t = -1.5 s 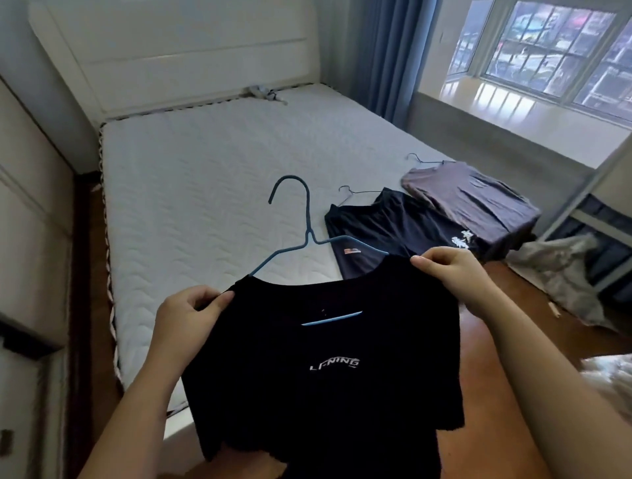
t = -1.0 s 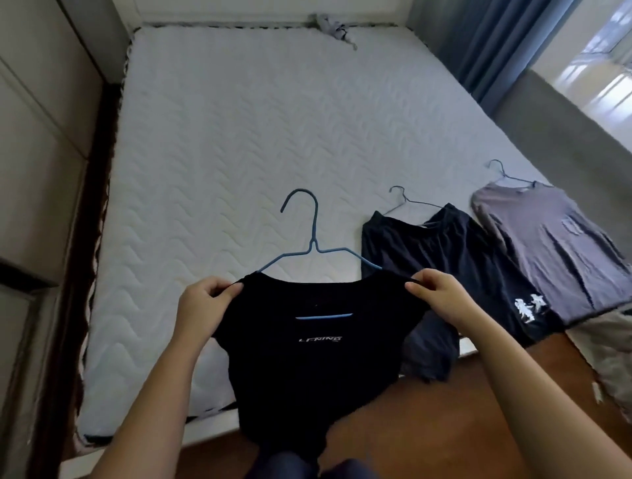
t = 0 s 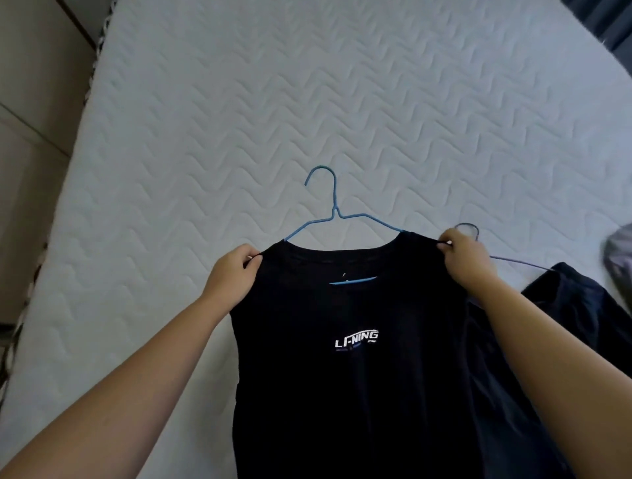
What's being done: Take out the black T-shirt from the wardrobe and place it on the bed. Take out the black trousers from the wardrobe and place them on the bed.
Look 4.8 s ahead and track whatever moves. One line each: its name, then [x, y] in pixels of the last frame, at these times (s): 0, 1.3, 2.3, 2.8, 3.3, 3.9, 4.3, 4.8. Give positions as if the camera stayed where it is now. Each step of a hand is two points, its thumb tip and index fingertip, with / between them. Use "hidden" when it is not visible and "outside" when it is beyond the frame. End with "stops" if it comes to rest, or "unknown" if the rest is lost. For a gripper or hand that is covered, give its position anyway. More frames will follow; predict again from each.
black T-shirt on blue hanger: [355, 385] [349, 412] [349, 412] [349, 412] [349, 412] hidden hidden hidden
left hand: [257, 256]/[262, 262] [257, 338]/[256, 330] outside unknown
right hand: [443, 243]/[440, 244] [397, 337]/[400, 311] outside outside outside outside outside unknown

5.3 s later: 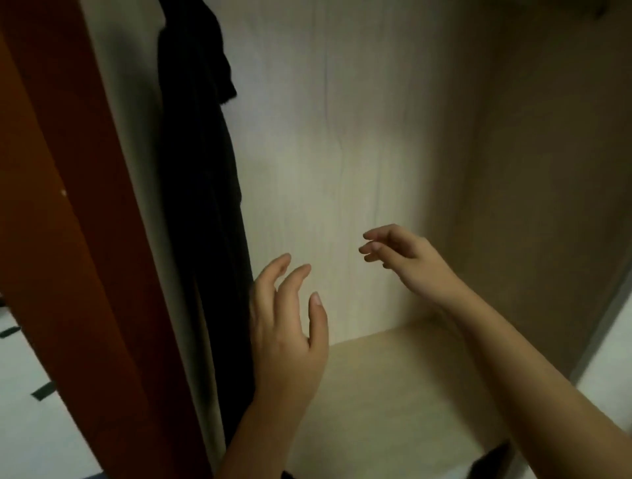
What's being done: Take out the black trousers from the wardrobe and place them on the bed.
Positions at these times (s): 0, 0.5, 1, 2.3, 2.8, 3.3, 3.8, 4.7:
black drawstring trousers on purple hanger: [207, 217] [207, 217] [260, 182] [284, 185] [365, 219] [419, 336] outside hidden
left hand: [317, 293]/[311, 263] [232, 137]/[162, 78] [272, 137]/[258, 92] [234, 178]/[233, 159] [292, 148]/[273, 122] [333, 209]/[319, 202] [445, 290]/[420, 288] unknown
right hand: [374, 245]/[363, 239] [262, 60]/[255, 55] [236, 3]/[245, 29] [321, 19]/[327, 30] [464, 89]/[474, 94] [582, 204]/[601, 211] outside unknown

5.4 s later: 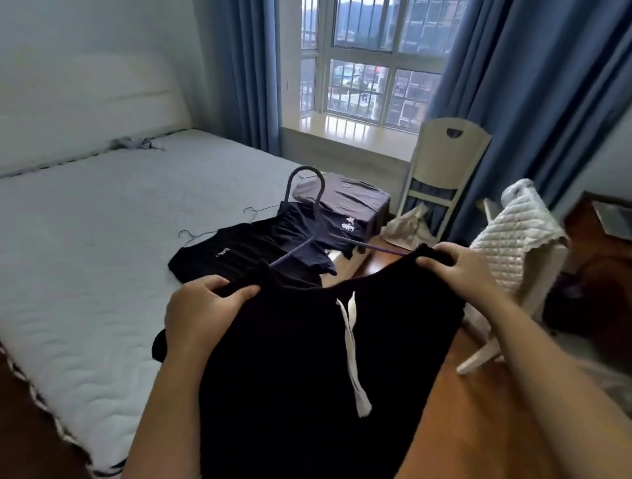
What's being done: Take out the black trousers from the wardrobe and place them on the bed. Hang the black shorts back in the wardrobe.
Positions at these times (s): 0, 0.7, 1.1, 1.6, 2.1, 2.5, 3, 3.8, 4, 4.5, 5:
black drawstring trousers on purple hanger: [326, 385] [137, 307] [136, 283] [138, 313] [154, 341] [157, 345] [157, 336] stops
left hand: [260, 281]/[243, 293] [14, 256]/[2, 267] [20, 228]/[12, 234] [39, 263]/[31, 276] [71, 310]/[66, 320] [72, 317]/[67, 328] [94, 314]/[91, 317] [133, 351]/[139, 350] [158, 336]/[164, 337] [277, 304]/[281, 307] [343, 254]/[345, 256]
right hand: [414, 259]/[420, 258] [166, 194]/[179, 194] [140, 182]/[149, 186] [144, 225]/[144, 226] [150, 263]/[152, 263] [151, 266]/[155, 267] [192, 271]/[194, 268] [273, 314]/[274, 316] [297, 324]/[296, 325] [400, 353]/[399, 355] [444, 302]/[443, 308]

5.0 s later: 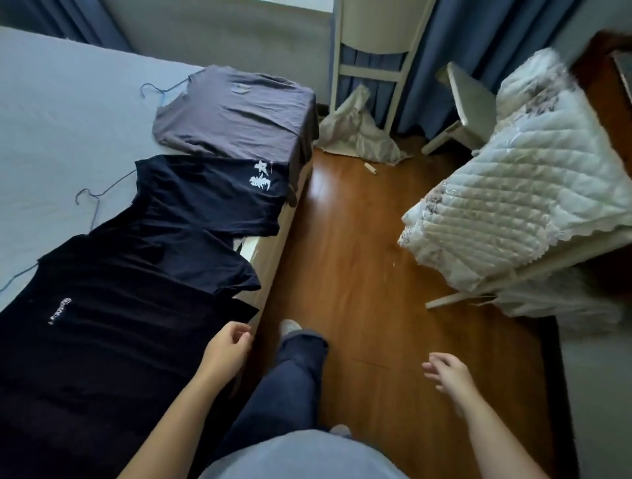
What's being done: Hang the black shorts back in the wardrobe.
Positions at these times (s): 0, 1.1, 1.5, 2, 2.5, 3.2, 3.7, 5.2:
black printed shorts on purple hanger: [197, 217] [197, 217] [197, 217] [204, 228] [191, 207] [168, 107] outside outside
left hand: [247, 332]/[253, 329] [159, 207]/[160, 206] [123, 210]/[122, 215] [104, 233]/[96, 241] [88, 204]/[77, 211] [17, 62]/[21, 77] outside unknown
right hand: [432, 359]/[429, 358] [243, 131]/[244, 135] [176, 144]/[178, 148] [136, 171]/[144, 168] [127, 141]/[143, 138] outside outside unknown

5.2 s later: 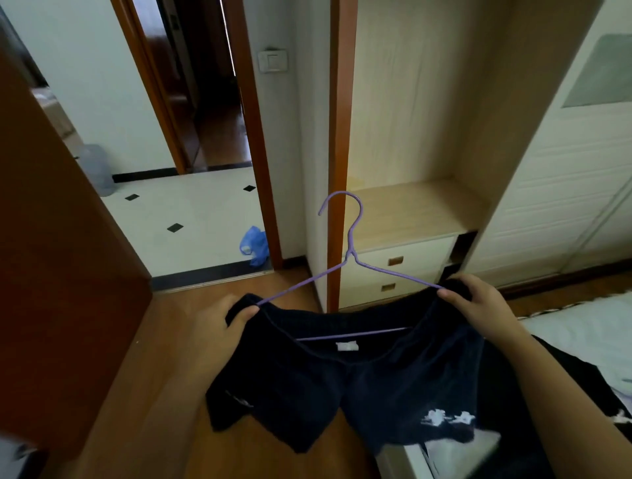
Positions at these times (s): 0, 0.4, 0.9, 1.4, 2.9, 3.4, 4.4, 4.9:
black printed shorts on purple hanger: [351, 375] [337, 262] [382, 210] [440, 162] [393, 15] [355, 20] [367, 8] [367, 8]
left hand: [253, 299]/[252, 304] [287, 206]/[283, 209] [363, 168]/[355, 175] [426, 111]/[416, 124] outside outside [397, 40]/[403, 17] [407, 188]/[411, 186]
right hand: [437, 290]/[440, 287] [416, 224]/[419, 222] [471, 196]/[473, 196] [534, 133]/[541, 135] outside outside [409, 81]/[409, 74] [474, 256]/[479, 260]

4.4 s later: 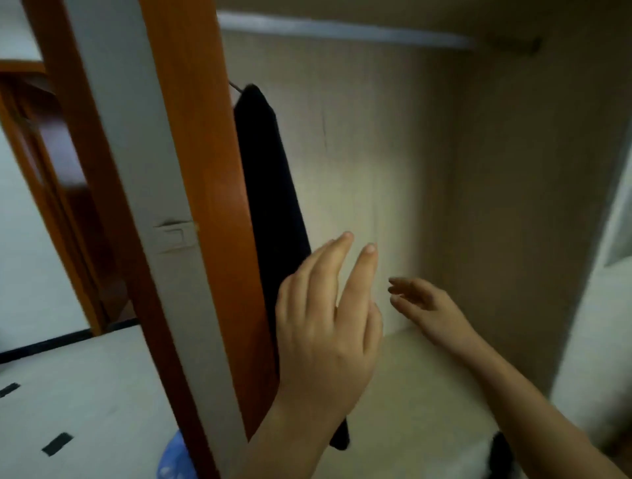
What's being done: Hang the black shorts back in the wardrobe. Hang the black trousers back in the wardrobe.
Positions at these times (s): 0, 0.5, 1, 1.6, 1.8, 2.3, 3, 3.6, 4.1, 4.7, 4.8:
left hand: [363, 284]/[369, 242] outside/[436, 476] outside outside outside outside outside outside outside [533, 185]/[522, 185] [491, 186]/[482, 190]
right hand: [388, 298]/[384, 282] outside outside unknown

